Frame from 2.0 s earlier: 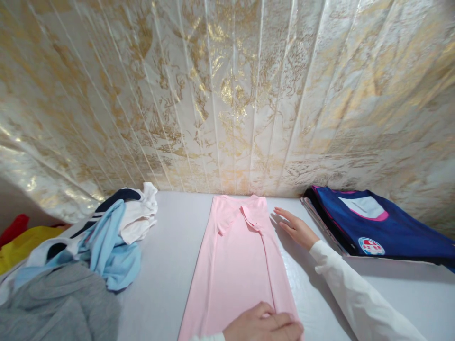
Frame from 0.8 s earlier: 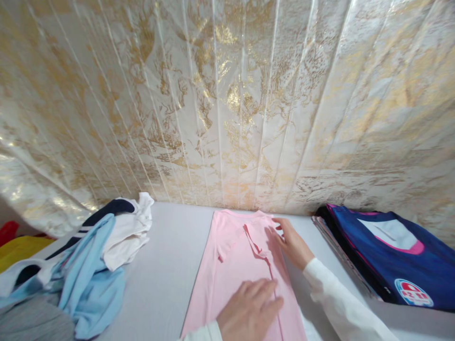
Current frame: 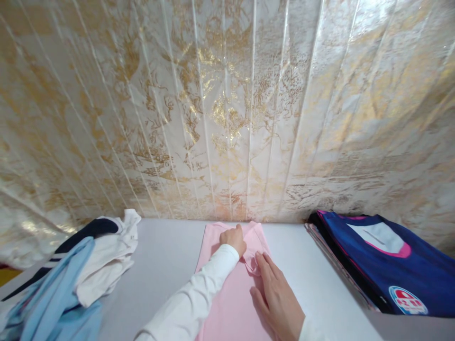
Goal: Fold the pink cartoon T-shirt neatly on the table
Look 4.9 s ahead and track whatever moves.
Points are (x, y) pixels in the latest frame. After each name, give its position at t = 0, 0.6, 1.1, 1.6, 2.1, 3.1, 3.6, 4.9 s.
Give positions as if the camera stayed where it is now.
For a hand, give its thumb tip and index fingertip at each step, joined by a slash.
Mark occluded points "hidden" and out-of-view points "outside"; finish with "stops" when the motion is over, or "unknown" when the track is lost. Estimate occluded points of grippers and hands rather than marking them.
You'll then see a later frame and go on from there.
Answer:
pink T-shirt: (235, 289) (238, 283) (237, 281) (238, 278) (239, 281) (237, 284) (237, 285) (241, 285)
left hand: (244, 236)/(240, 231) (264, 227)/(261, 224) (262, 227)/(263, 222) (267, 262)/(262, 241) (246, 243)/(247, 236) (237, 235)/(243, 236) (232, 235)/(239, 238) (247, 243)/(255, 238)
right hand: (258, 285)/(255, 254) (255, 289)/(246, 260) (258, 277)/(252, 252) (263, 226)/(259, 227) (264, 227)/(260, 228) (243, 265)/(247, 243) (239, 273)/(243, 244) (264, 237)/(257, 228)

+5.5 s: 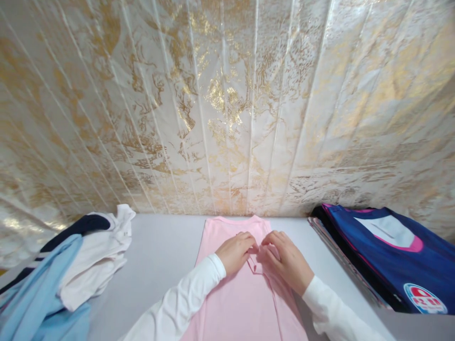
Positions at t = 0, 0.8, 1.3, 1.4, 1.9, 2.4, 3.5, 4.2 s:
left hand: (248, 252)/(258, 256) (255, 262)/(256, 264) (252, 261)/(253, 263) (248, 258)/(252, 263) (262, 256)/(269, 250) (274, 272)/(273, 249) (281, 278)/(269, 243) (285, 278)/(273, 246)
right hand: (265, 249)/(261, 251) (261, 272)/(262, 272) (265, 273)/(259, 275) (266, 272)/(259, 277) (281, 246)/(268, 236) (272, 230)/(261, 224) (273, 221)/(268, 226) (271, 222)/(268, 220)

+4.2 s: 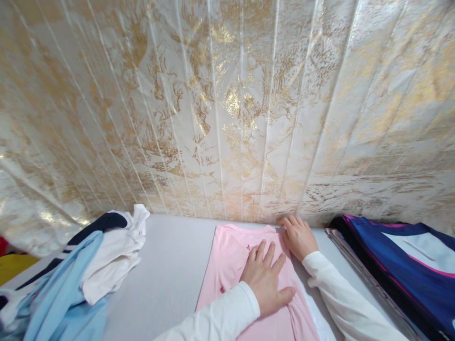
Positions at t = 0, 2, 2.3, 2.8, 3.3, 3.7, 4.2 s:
pink T-shirt: (251, 290) outside outside outside outside (248, 331) outside
right hand: (284, 229)/(281, 227) (272, 278)/(268, 258) (275, 277)/(269, 258) (304, 273)/(293, 258) (282, 338)/(278, 290) (263, 299)/(267, 262) outside

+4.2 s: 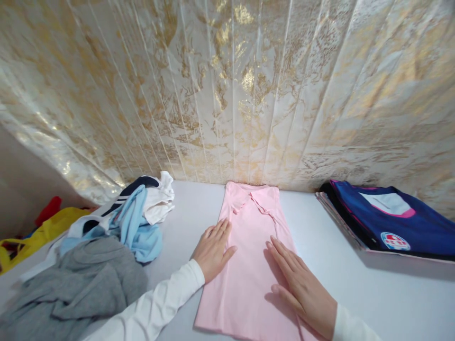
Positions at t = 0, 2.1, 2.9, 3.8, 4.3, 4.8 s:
pink T-shirt: (254, 248) (252, 236) (255, 251) (257, 244) (256, 236) (254, 229)
right hand: (272, 290)/(269, 250) (228, 230)/(224, 213) (238, 315)/(222, 274) (286, 242)/(275, 226) (295, 227)/(283, 219) (285, 196)/(277, 192)

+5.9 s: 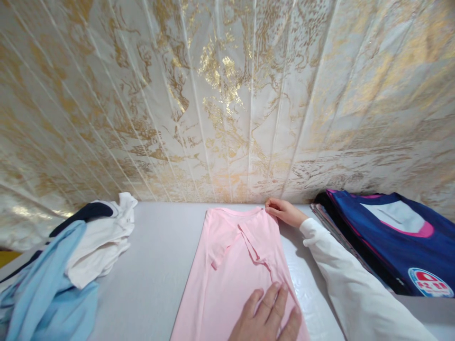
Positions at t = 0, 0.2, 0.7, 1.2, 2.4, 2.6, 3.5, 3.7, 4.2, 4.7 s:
pink T-shirt: (241, 275) (240, 274) (238, 274) (236, 272) (238, 275) (236, 276) (238, 273) (237, 272) (239, 267) (239, 264)
left hand: (296, 331)/(295, 308) (301, 335)/(300, 312) (297, 327)/(298, 308) (292, 332)/(285, 273) outside/(283, 290) outside/(282, 293) (292, 330)/(291, 289) (282, 306)/(290, 286) (277, 263)/(279, 241) (265, 231)/(263, 215)
right hand: (264, 210)/(269, 212) (264, 210)/(265, 211) (260, 210)/(256, 212) (280, 258)/(277, 233) (285, 265)/(280, 229) (286, 260)/(280, 228) (268, 219)/(274, 206) (266, 214)/(271, 213) (275, 216)/(265, 213) (275, 211)/(269, 212)

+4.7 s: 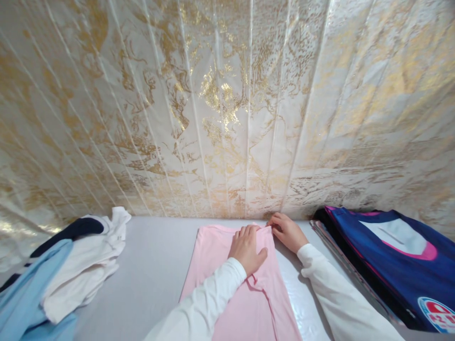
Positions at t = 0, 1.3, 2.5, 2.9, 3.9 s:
left hand: (264, 250)/(262, 232) (267, 252)/(265, 234) (243, 242)/(251, 232) (237, 245)/(244, 235) (229, 241)/(237, 245)
right hand: (274, 228)/(267, 229) (267, 226)/(267, 227) (265, 227)/(266, 230) (266, 227)/(266, 229) (260, 283)/(252, 282)

